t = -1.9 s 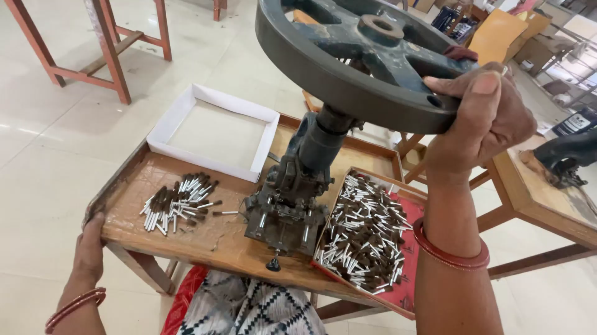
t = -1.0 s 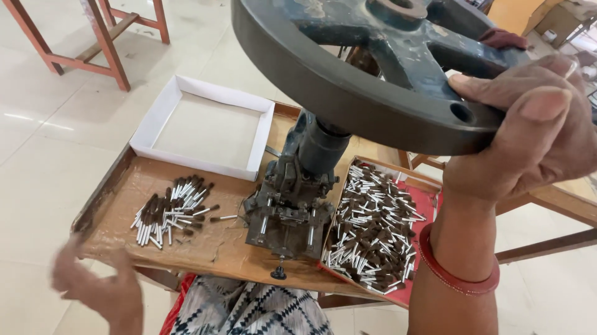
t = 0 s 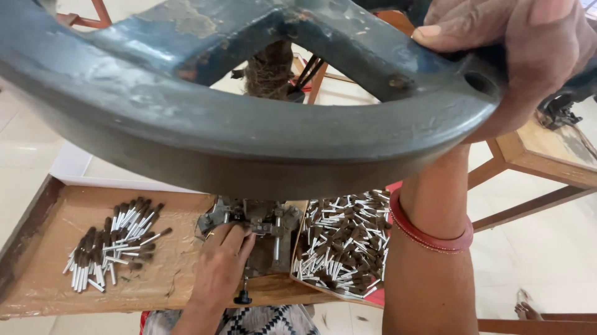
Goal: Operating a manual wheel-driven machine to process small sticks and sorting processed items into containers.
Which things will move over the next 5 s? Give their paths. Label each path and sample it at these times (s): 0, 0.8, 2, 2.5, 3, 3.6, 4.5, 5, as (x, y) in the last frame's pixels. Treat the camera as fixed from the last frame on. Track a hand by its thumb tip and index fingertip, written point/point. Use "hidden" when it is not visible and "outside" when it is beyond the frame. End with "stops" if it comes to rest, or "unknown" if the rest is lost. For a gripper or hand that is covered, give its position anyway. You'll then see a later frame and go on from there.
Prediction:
large blue metal press wheel: (280, 14) (279, 10) hidden hidden (278, 16) (276, 3) (295, 5) (259, 10)
small silver stick with brown bristles: hidden hidden (154, 251) (154, 251) (173, 260) (233, 239) (264, 234) hidden
left hand: (251, 235)/(243, 234) (265, 264)/(249, 230) (133, 277)/(114, 266) (120, 289)/(96, 262) (180, 278)/(173, 268) (232, 249)/(230, 237) (262, 262)/(252, 232) (259, 250)/(246, 230)
right hand: (505, 9)/(452, 31) (521, 34)/(450, 63) unknown

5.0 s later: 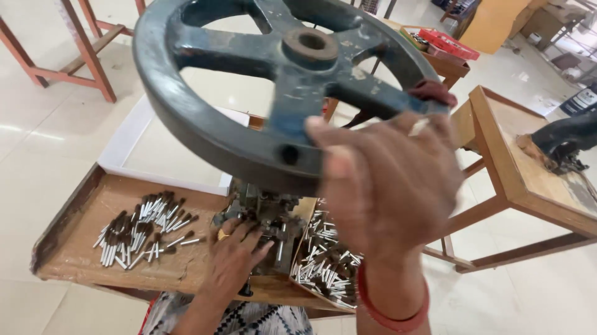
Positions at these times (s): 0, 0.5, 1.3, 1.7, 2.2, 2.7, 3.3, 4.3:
large blue metal press wheel: (309, 54) (328, 50) (322, 48) (321, 55) (327, 55) (308, 47) (320, 53) (317, 46)
small silver stick with brown bristles: (193, 241) (207, 237) (230, 231) (250, 231) (273, 231) (276, 234) (275, 230) hidden
small silver stick with brown bristles: (180, 239) (180, 239) (180, 239) (180, 239) (180, 239) (180, 239) (180, 239) (241, 233)
left hand: (268, 246)/(260, 226) (230, 232)/(219, 241) (225, 240)/(223, 233) (273, 238)/(257, 225) (269, 253)/(265, 228) (269, 241)/(283, 230) (271, 241)/(276, 232) (236, 243)/(233, 235)
right hand: (342, 145)/(329, 138) (440, 103)/(438, 100) (465, 120)/(407, 115) (466, 124)/(406, 114) (397, 134)/(374, 147) (458, 113)/(399, 119) (473, 124)/(411, 124) (482, 101)/(431, 114)

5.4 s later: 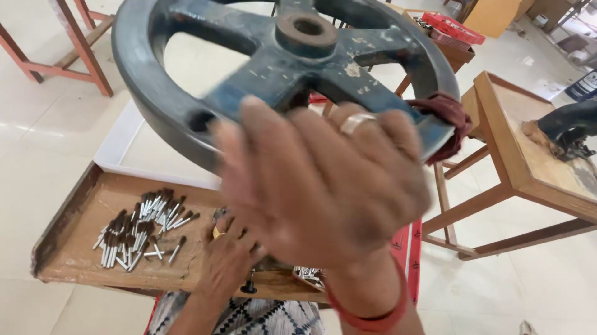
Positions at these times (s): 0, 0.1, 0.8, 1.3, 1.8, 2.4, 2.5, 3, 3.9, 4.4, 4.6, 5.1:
large blue metal press wheel: (305, 42) (302, 39) (319, 38) (327, 35) (329, 40) (323, 39) (321, 39) (329, 35) (320, 39) (314, 42) (302, 38) (319, 39)
small silver stick with brown bristles: (177, 248) (177, 248) (184, 252) (226, 238) (274, 222) hidden hidden hidden hidden hidden hidden hidden
small silver stick with brown bristles: (157, 253) (157, 253) (157, 253) (157, 253) (157, 253) (157, 253) (157, 253) (190, 239) (269, 226) hidden hidden hidden
left hand: (261, 247)/(258, 232) (267, 244)/(261, 228) (174, 265)/(175, 261) (265, 227)/(257, 223) (269, 251)/(263, 221) (297, 257)/(309, 236) (292, 253)/(279, 253) (181, 248)/(179, 239) (270, 254)/(258, 222) (265, 245)/(270, 224) (270, 240)/(262, 224) (250, 244)/(238, 251)
right hand: (230, 124)/(256, 113) (397, 142)/(361, 131) (439, 117)/(414, 108) (485, 97)/(426, 106) (435, 128)/(390, 134) (481, 103)/(425, 105) (453, 110)/(421, 107) (468, 106)/(424, 108) (497, 99)/(435, 112) (295, 105)/(306, 143) (384, 139)/(346, 118) (463, 115)/(417, 104)

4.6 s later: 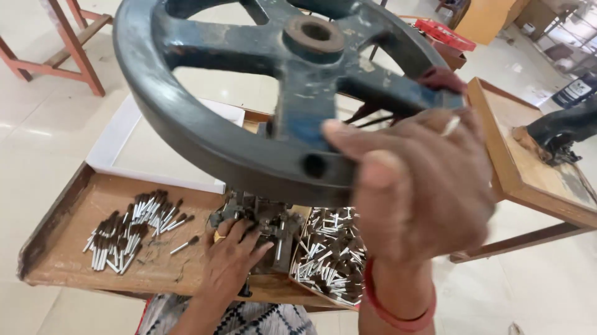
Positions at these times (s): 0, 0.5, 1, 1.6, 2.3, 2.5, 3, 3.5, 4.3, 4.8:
large blue metal press wheel: (312, 47) (326, 46) (321, 46) (325, 39) (313, 50) (327, 54) (327, 50) (329, 47) (328, 52) (328, 53)
small silver stick with brown bristles: (185, 245) (185, 245) (237, 236) (267, 230) hidden hidden hidden hidden hidden hidden
bunch of silver sticks with brown bristles: (172, 220) (172, 220) (172, 220) (172, 220) (172, 220) (172, 220) (186, 232) (188, 242) stops
left hand: (266, 246)/(258, 230) (245, 249)/(233, 256) (233, 246)/(228, 242) (262, 265)/(254, 228) (259, 252)/(278, 239) (285, 259)/(274, 261) (175, 240)/(168, 237) (170, 252)/(164, 247) (266, 268)/(258, 228) (263, 248)/(262, 225)
right hand: (394, 154)/(353, 130) (471, 131)/(423, 117) (503, 117)/(439, 114) (492, 117)/(435, 114) (481, 115)/(417, 112) (464, 134)/(419, 123) (428, 129)/(421, 124) (393, 141)/(420, 123) (480, 131)/(408, 127) (250, 142)/(276, 118)

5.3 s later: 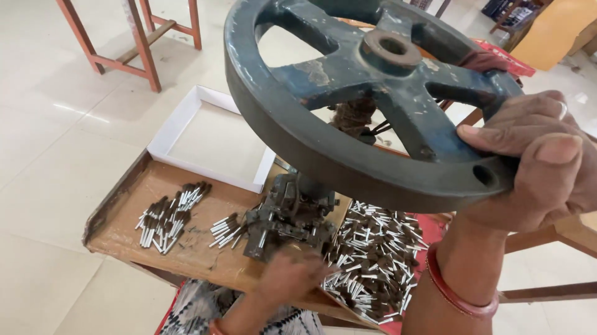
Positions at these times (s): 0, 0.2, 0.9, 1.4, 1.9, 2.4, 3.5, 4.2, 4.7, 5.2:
large blue metal press wheel: (389, 60) (388, 53) (405, 52) (413, 55) (397, 59) (395, 60) (414, 56) (395, 54) (393, 60) (406, 59)
left hand: (334, 269)/(330, 262) (219, 220)/(215, 223) (291, 229)/(284, 226) (293, 260)/(290, 227) (294, 242)/(290, 230) (234, 230)/(233, 226) (298, 258)/(293, 225) (295, 242)/(314, 234) (211, 232)/(211, 229) (294, 234)/(288, 232)
right hand: (557, 135)/(479, 129) (545, 144)/(489, 141) (564, 145)/(488, 129) (567, 150)/(486, 137) (504, 162)/(446, 152) (552, 147)/(487, 144) (564, 150)/(490, 134) (557, 142)/(479, 132) (499, 151)/(476, 139) (537, 143)/(500, 128)

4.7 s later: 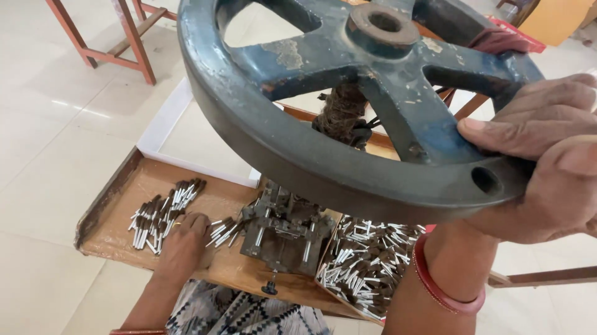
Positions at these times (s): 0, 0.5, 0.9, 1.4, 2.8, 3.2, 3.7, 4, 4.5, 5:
large blue metal press wheel: (382, 39) (396, 37) (392, 33) (409, 41) (399, 38) (406, 35) (402, 44) (401, 44) (384, 34) (387, 35)
small silver stick with brown bristles: hidden hidden hidden hidden hidden hidden hidden hidden (222, 229) (268, 228)
left hand: (205, 232)/(205, 229) (290, 231)/(284, 229) (294, 259)/(288, 221) (291, 248)/(288, 229) (291, 228)/(283, 224) (295, 254)/(289, 218) (299, 252)/(294, 225) (298, 245)/(295, 223) (271, 241)/(254, 245) (260, 240)/(259, 229)
right hand: (507, 142)/(479, 127) (553, 132)/(508, 114) outside/(508, 126) (284, 107)/(315, 107) (566, 132)/(490, 124) (581, 128)/(489, 122) (532, 144)/(453, 151) (450, 184)/(403, 148) (526, 148)/(492, 124) (584, 147)/(488, 134)

